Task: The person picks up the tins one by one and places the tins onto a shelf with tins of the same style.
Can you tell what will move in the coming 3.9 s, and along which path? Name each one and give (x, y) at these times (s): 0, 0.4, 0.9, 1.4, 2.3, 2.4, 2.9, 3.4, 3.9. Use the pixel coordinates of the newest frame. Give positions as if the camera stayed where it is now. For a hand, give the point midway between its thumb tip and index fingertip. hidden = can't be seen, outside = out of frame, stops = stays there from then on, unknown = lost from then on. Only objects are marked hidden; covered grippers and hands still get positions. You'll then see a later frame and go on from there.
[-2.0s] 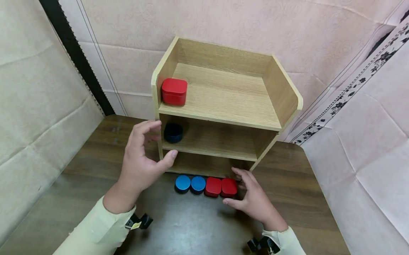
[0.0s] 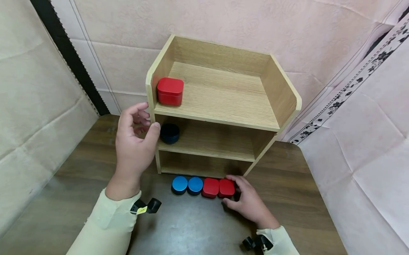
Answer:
red square tin: (226, 188) (226, 188) (226, 188) (229, 184) (230, 173) (229, 171) (233, 154) (236, 124) (225, 104)
right hand: (224, 188) (224, 188) (224, 188) (228, 185) (228, 174) (227, 172) (231, 155) (233, 124) (223, 104)

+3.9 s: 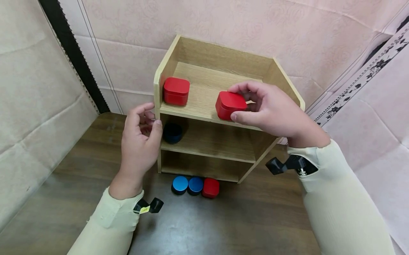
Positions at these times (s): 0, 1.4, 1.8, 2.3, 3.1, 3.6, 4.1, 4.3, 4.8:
red square tin: (231, 106) (204, 95) stops
right hand: (228, 105) (202, 95) (202, 95) (202, 92) (221, 95) (228, 120) (228, 150) (229, 158) (224, 170)

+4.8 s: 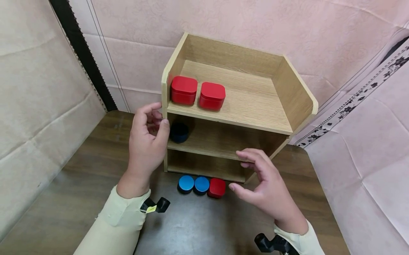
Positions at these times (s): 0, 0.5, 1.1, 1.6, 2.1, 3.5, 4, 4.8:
right hand: (232, 171) (226, 177) (221, 181) (220, 181) (218, 182) (214, 187) stops

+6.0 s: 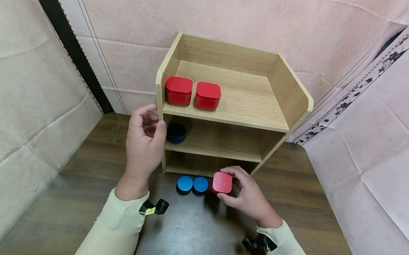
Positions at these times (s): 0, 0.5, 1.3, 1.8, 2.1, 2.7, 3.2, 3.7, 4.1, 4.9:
red square tin: (222, 183) (228, 174) (243, 141) (248, 111) (243, 101) (235, 97) stops
right hand: (217, 183) (224, 176) (239, 143) (243, 111) (238, 100) (231, 96) (229, 97) (229, 96) (238, 87) (249, 103)

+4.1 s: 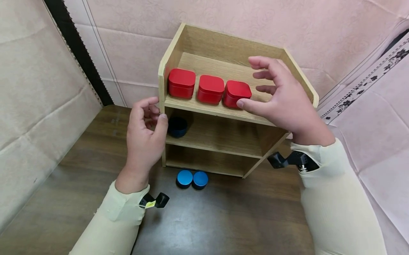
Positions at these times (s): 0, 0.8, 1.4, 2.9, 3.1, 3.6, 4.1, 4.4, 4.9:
right hand: (242, 82) (253, 99) (242, 136) (206, 171) (205, 172) (204, 171) (203, 173) (202, 174) (199, 178)

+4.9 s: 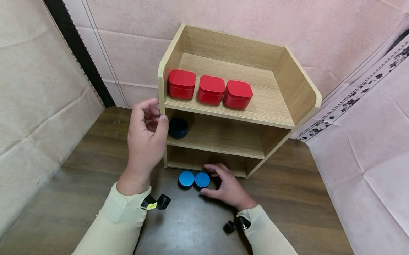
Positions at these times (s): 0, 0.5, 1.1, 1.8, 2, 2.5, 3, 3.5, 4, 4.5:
blue round tin: (202, 181) (202, 181) (202, 181) (203, 180) (203, 180) (205, 178) (204, 178) (205, 178) (207, 171) (208, 161)
right hand: (201, 179) (200, 180) (199, 181) (200, 181) (200, 181) (201, 178) (201, 178) (200, 178) (203, 171) (205, 162)

